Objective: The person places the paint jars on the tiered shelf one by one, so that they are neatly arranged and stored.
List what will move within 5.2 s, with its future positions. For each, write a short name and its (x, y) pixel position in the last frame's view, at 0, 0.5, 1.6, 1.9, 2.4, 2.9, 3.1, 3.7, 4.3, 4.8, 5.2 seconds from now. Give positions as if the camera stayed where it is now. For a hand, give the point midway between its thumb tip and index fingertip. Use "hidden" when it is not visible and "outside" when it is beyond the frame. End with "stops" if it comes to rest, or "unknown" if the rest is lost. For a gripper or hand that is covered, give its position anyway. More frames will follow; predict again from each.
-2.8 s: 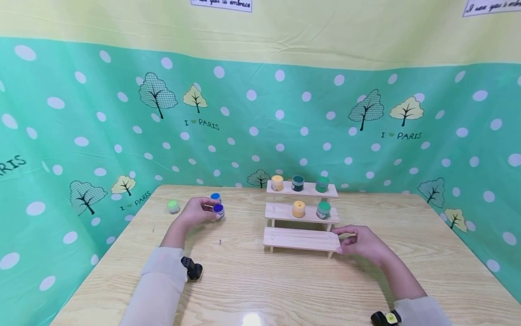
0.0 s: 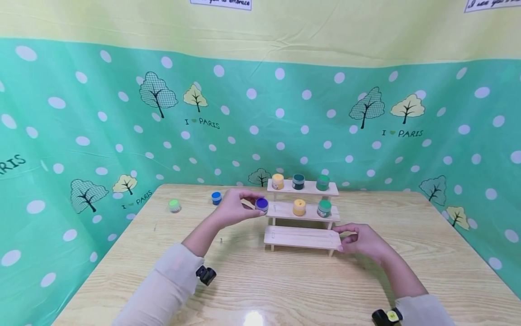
dark purple paint jar: (262, 206) (272, 205) stops
left hand: (261, 206) (271, 205) (275, 205) (273, 204) (263, 203) (251, 203) (247, 203) (231, 204) (215, 206) (197, 205) (186, 202)

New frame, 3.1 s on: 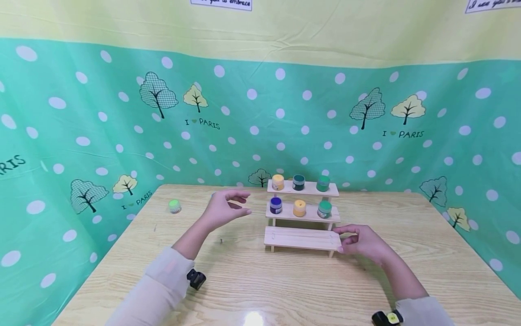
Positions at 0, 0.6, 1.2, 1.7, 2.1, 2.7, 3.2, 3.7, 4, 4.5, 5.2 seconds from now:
light green paint jar: (174, 206) (174, 206) (174, 206) (174, 206) (174, 206) (174, 206) (174, 205) (176, 208) (178, 210) (179, 206) (192, 202)
left hand: (247, 204) (231, 205) (215, 207) (197, 205) (186, 203) (175, 201) (173, 203) (174, 207) (175, 208) (176, 204) (188, 202)

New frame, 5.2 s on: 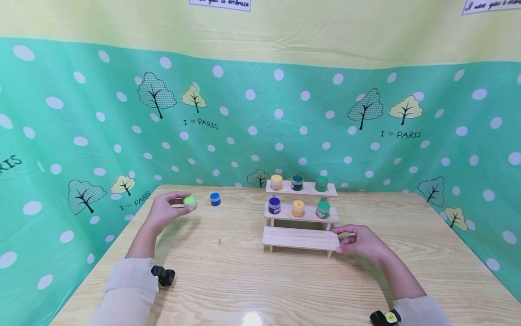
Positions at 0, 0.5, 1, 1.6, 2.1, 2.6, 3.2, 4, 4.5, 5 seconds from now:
light green paint jar: (190, 202) (196, 201) (201, 202) (209, 204) (218, 208) (234, 215) (252, 221) (273, 230) (288, 232) (300, 233)
left hand: (187, 202) (193, 201) (199, 203) (206, 206) (215, 210) (231, 218) (250, 224) (273, 232) (288, 234) (299, 235)

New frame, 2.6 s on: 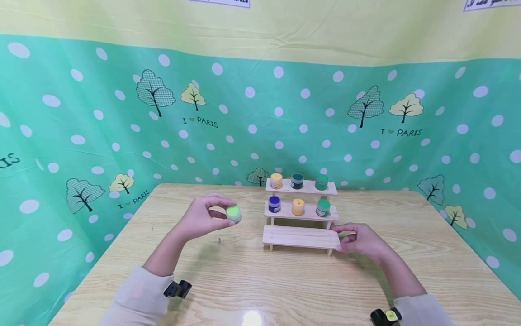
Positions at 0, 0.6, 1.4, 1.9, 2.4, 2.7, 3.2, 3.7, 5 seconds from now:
light green paint jar: (234, 214) (252, 219) (273, 228) (288, 231) (301, 231) (305, 231) (310, 233) stops
left hand: (230, 216) (250, 222) (273, 231) (288, 232) (299, 233) (303, 234) (309, 236) (309, 238) (288, 235)

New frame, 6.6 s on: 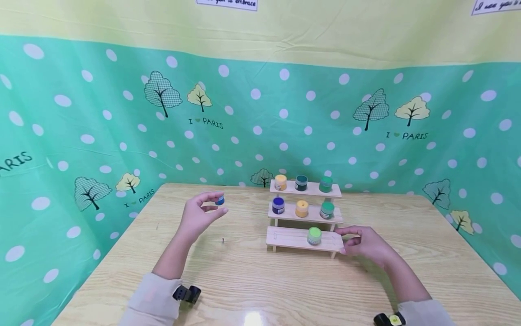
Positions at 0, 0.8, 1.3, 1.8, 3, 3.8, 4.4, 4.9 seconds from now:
bright blue paint jar: (220, 200) (220, 200) (220, 200) (219, 196) (217, 199) (222, 201) (227, 204) (232, 207)
left hand: (221, 203) (215, 196) (217, 193) (217, 193) (214, 199) (220, 201) (225, 204) (229, 208)

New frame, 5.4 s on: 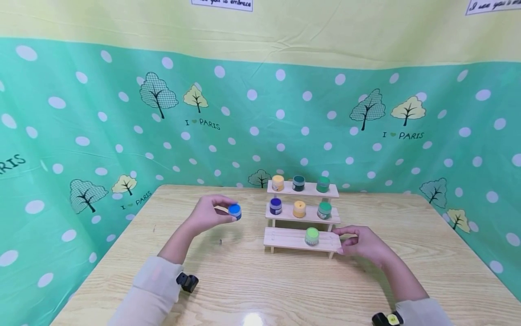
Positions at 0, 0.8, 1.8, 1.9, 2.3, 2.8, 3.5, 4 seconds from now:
bright blue paint jar: (234, 212) (254, 220) (280, 230) (283, 232) (285, 233) stops
left hand: (233, 213) (253, 222) (280, 233) (281, 234) (285, 236) (286, 236) (276, 234) (263, 229)
right hand: (333, 244) (334, 245) (334, 244) (334, 244) (333, 244) (334, 244) (340, 241) (348, 236)

